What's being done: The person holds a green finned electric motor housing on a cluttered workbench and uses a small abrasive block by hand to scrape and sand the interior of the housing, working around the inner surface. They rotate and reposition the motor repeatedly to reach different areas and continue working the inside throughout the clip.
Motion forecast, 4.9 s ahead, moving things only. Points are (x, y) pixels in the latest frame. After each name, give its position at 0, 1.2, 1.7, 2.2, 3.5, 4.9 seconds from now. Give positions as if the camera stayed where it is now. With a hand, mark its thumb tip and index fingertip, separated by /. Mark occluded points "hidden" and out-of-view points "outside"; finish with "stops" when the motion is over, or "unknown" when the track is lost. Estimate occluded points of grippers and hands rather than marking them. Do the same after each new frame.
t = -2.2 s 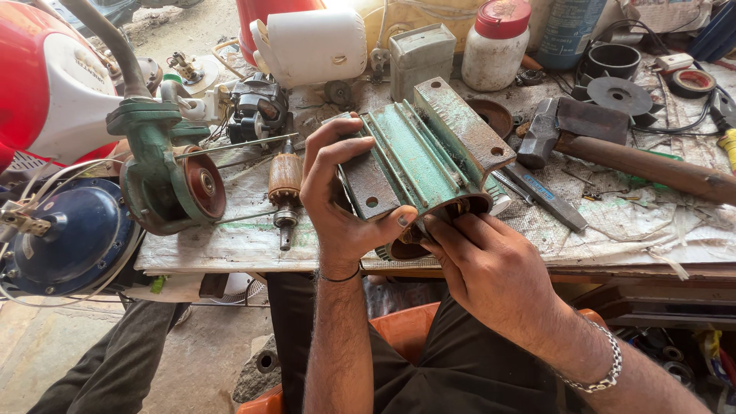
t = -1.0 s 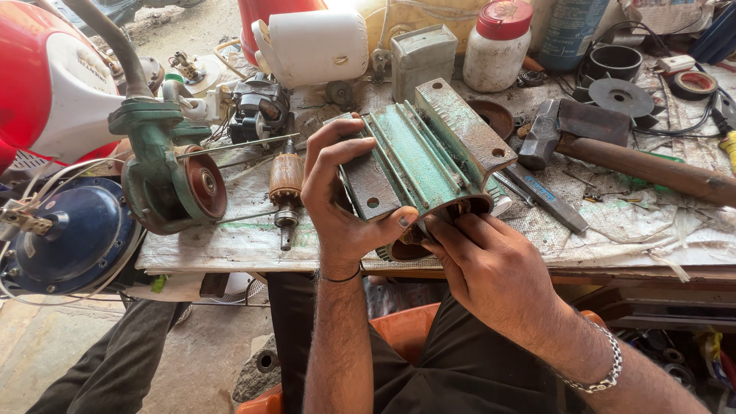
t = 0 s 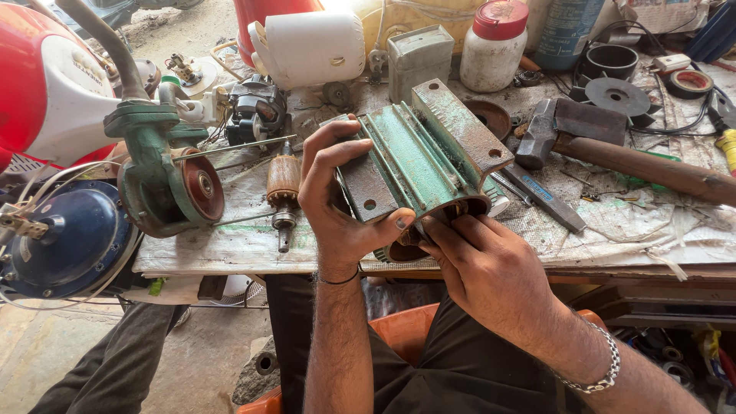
right hand: (435, 253)/(428, 223) (455, 252)/(443, 222) (452, 249)/(444, 222) (447, 245)/(434, 220) (451, 263)/(428, 225) (446, 263)/(432, 231)

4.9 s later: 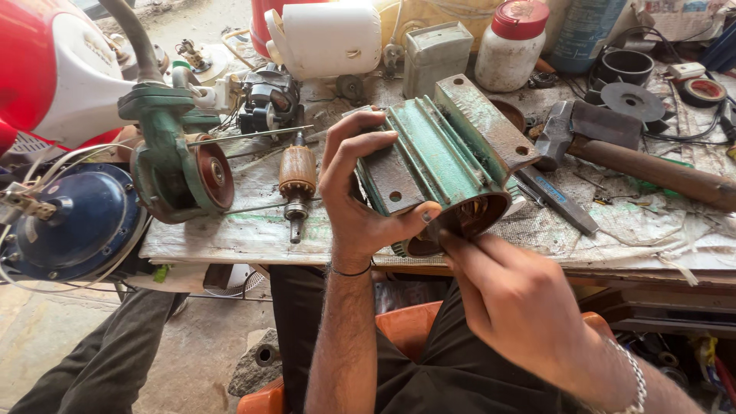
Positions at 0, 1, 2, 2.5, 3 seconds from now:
right hand: (454, 261)/(443, 228) (450, 255)/(441, 225) (455, 248)/(449, 228) (466, 241)/(460, 219) (451, 244)/(444, 218)

